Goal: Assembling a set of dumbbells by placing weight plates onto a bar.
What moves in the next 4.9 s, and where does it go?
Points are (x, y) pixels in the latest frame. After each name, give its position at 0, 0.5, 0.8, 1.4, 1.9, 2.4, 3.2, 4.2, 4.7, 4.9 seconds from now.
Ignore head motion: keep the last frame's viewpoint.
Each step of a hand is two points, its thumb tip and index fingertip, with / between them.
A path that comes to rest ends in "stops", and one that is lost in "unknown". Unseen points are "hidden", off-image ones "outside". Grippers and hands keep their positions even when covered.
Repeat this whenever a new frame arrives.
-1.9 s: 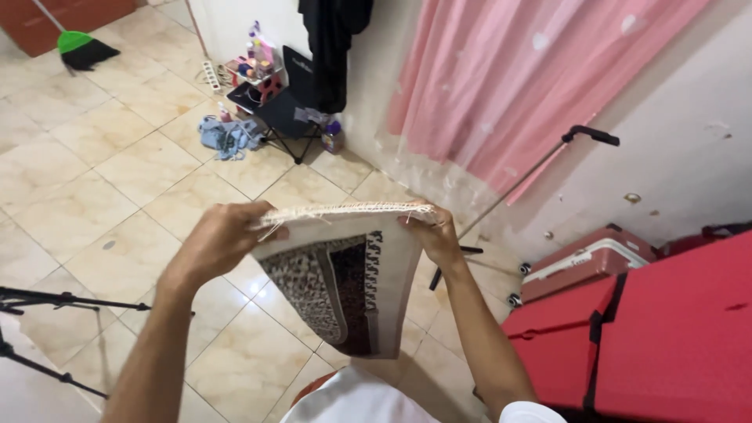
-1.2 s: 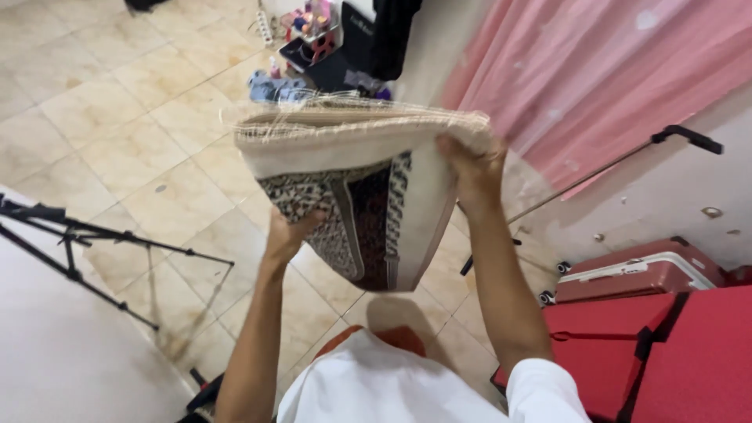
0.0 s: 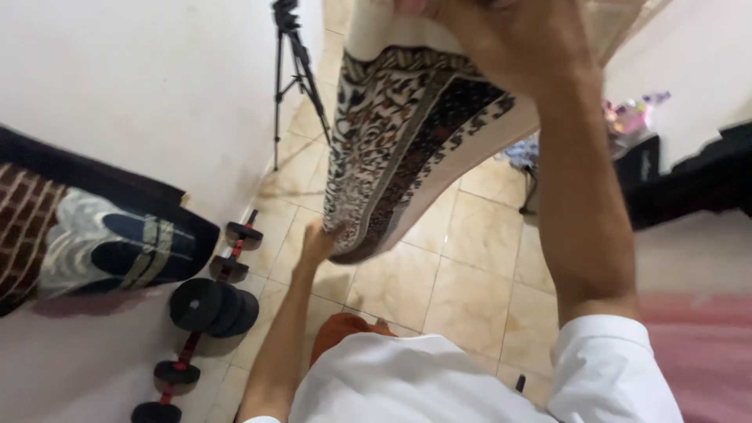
cream patterned prayer mat: (411, 129) (317, 172) (241, 205) (184, 196) (157, 174) (146, 157) (208, 168) (276, 183) (274, 179) (270, 179)
gray plastic hanger: hidden outside outside outside outside outside outside (206, 76) (240, 117) (273, 132)
dark navy prayer mat: (100, 235) (100, 235) (100, 235) (100, 235) (100, 235) outside outside hidden hidden hidden
left hand: (347, 225)/(342, 221) (232, 229)/(232, 215) (203, 186)/(200, 157) (71, 208)/(84, 199) outside outside outside (182, 60)/(165, 65) (238, 103)/(231, 112) (258, 132)/(254, 137)

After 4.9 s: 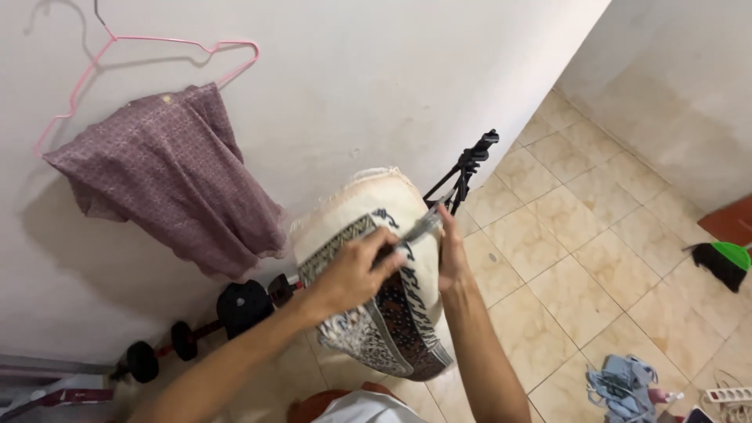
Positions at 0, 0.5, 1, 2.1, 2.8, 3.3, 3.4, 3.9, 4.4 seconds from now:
cream patterned prayer mat: (376, 282) (365, 289) (346, 289) (246, 273) (337, 280) (335, 283) (336, 277) (284, 259) (285, 293)
gray plastic hanger: (405, 239) (394, 260) (386, 261) (366, 253) (354, 185) (377, 161) (383, 151) (351, 175) (320, 164)
dark navy prayer mat: hidden hidden hidden hidden hidden (291, 332) (292, 325) (268, 357) hidden
left hand: (397, 251)/(391, 249) (357, 255)/(357, 241) (354, 245)/(362, 240) (127, 229)/(142, 211) (329, 311)/(303, 259) (313, 263)/(313, 231) (323, 249)/(314, 221) (232, 211)/(213, 196) (162, 274)/(140, 243)
right hand: (433, 210)/(407, 217) (403, 225)/(399, 231) (392, 216)/(380, 219) (365, 258)/(356, 265) (356, 180)/(337, 193) (354, 169)/(354, 163) (356, 167)/(358, 155) (332, 187)/(337, 177) (264, 184)/(284, 160)

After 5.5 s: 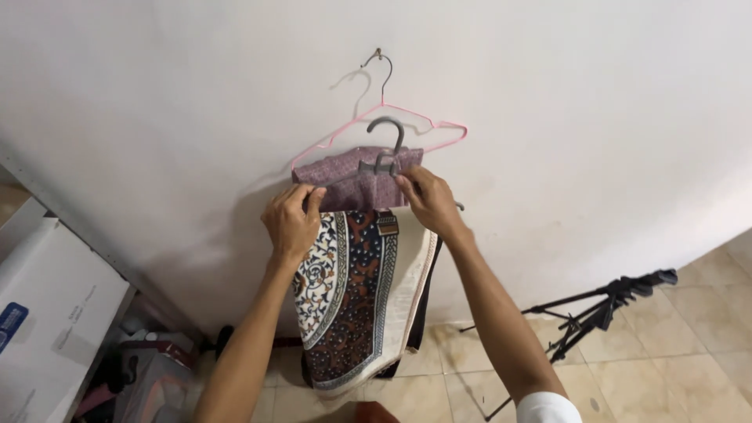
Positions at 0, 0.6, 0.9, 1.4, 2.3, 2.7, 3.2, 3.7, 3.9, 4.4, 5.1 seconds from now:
cream patterned prayer mat: (358, 288) (343, 256) (342, 258) (342, 257) (335, 245) (337, 242) (338, 238) (333, 230) (330, 228) (317, 224) (316, 262)
gray plastic hanger: (378, 168) (342, 143) (341, 137) (349, 127) (359, 116) (356, 119) (354, 115) (348, 109) (345, 107) (329, 113) (329, 113)
dark navy prayer mat: (421, 311) hidden hidden hidden (394, 265) (393, 248) (389, 250) hidden hidden hidden hidden
left hand: (323, 189)/(315, 194) (348, 80)/(345, 67) (344, 77)/(339, 70) (334, 78)/(332, 78) (327, 198)/(310, 167) (332, 204)/(315, 176) (331, 203)/(318, 177) (329, 204)/(316, 178) (329, 206)/(315, 179) (323, 221)/(313, 193) (410, 298)/(415, 268)
right hand: (398, 181)/(401, 178) (364, 150)/(368, 152) (362, 144)/(367, 147) (369, 135)/(374, 141) (376, 130)/(383, 135) (374, 132)/(380, 133) (369, 130)/(378, 125) (367, 128)/(379, 117) (368, 132)/(381, 119) (377, 167)/(395, 153) (468, 304)/(493, 301)

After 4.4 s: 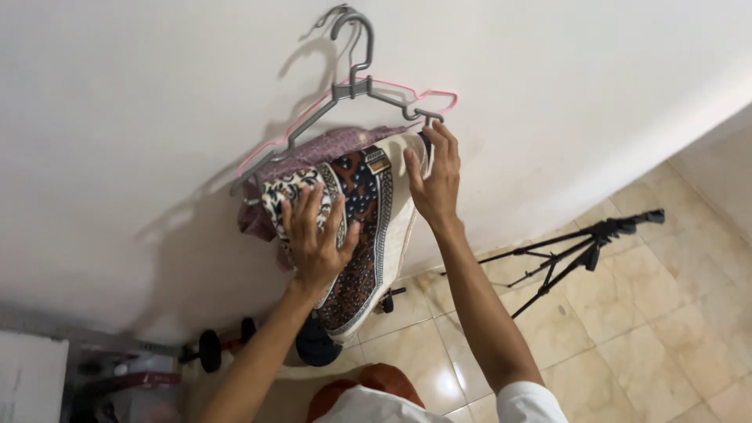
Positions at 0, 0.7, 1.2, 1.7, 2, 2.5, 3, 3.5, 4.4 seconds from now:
cream patterned prayer mat: (353, 229) (305, 230) stops
left hand: (357, 223)/(342, 196) (463, 284)/(464, 253) (573, 395)/(583, 362) outside outside unknown
right hand: (408, 150)/(426, 129) (523, 279)/(548, 271) outside outside outside unknown

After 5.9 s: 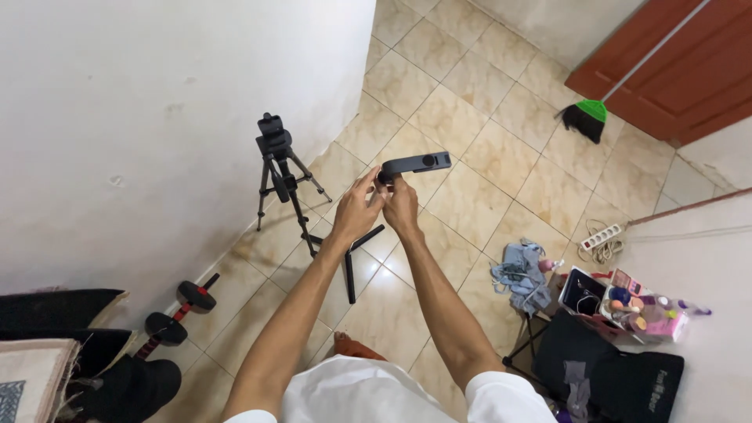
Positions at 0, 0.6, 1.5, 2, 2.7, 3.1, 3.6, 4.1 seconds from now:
selfie stick with tripod base: (378, 200) (369, 173) (369, 173) (369, 173) hidden hidden hidden hidden
stack of black weight plates: (135, 390) (135, 390) (135, 390) (135, 390) (135, 390) (12, 413) outside outside
left hand: (384, 193)/(376, 162) (332, 203)/(309, 174) outside outside outside outside outside outside
right hand: (378, 180)/(383, 170) (365, 198)/(386, 181) outside outside (82, 378)/(84, 372) outside outside/(2, 420) outside/(31, 421)

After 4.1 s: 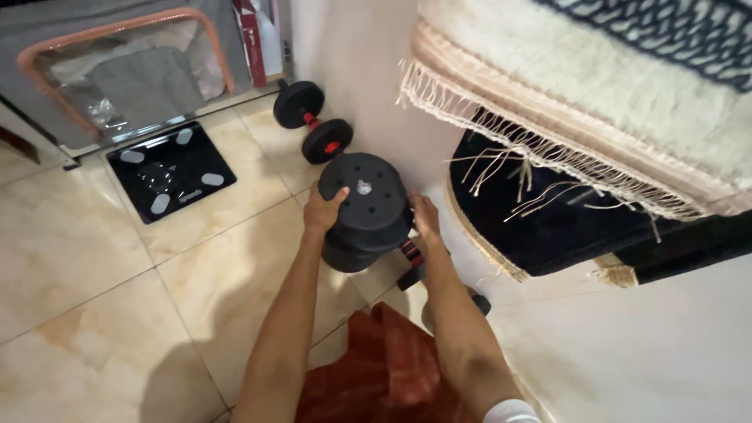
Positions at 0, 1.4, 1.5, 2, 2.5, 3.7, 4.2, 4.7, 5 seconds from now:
stack of black weight plates: (363, 200) (359, 185) (359, 183) (363, 191) (366, 197) (364, 209) (369, 211) (375, 230) (356, 251)
left hand: (347, 187)/(316, 177) (379, 240)/(320, 217) (385, 236)/(326, 216) (381, 233)/(324, 206) (355, 240)/(320, 212) (333, 220)/(332, 235) (338, 219)/(330, 231) (344, 251)/(337, 258) (324, 296)/(313, 294)
right hand: (415, 191)/(410, 197) (363, 143)/(370, 127) (353, 145)/(359, 126) (364, 158)/(370, 139) (389, 151)/(395, 145) (408, 195)/(401, 211) (417, 211)/(406, 217) (424, 239)/(411, 242) (408, 273)/(400, 265)

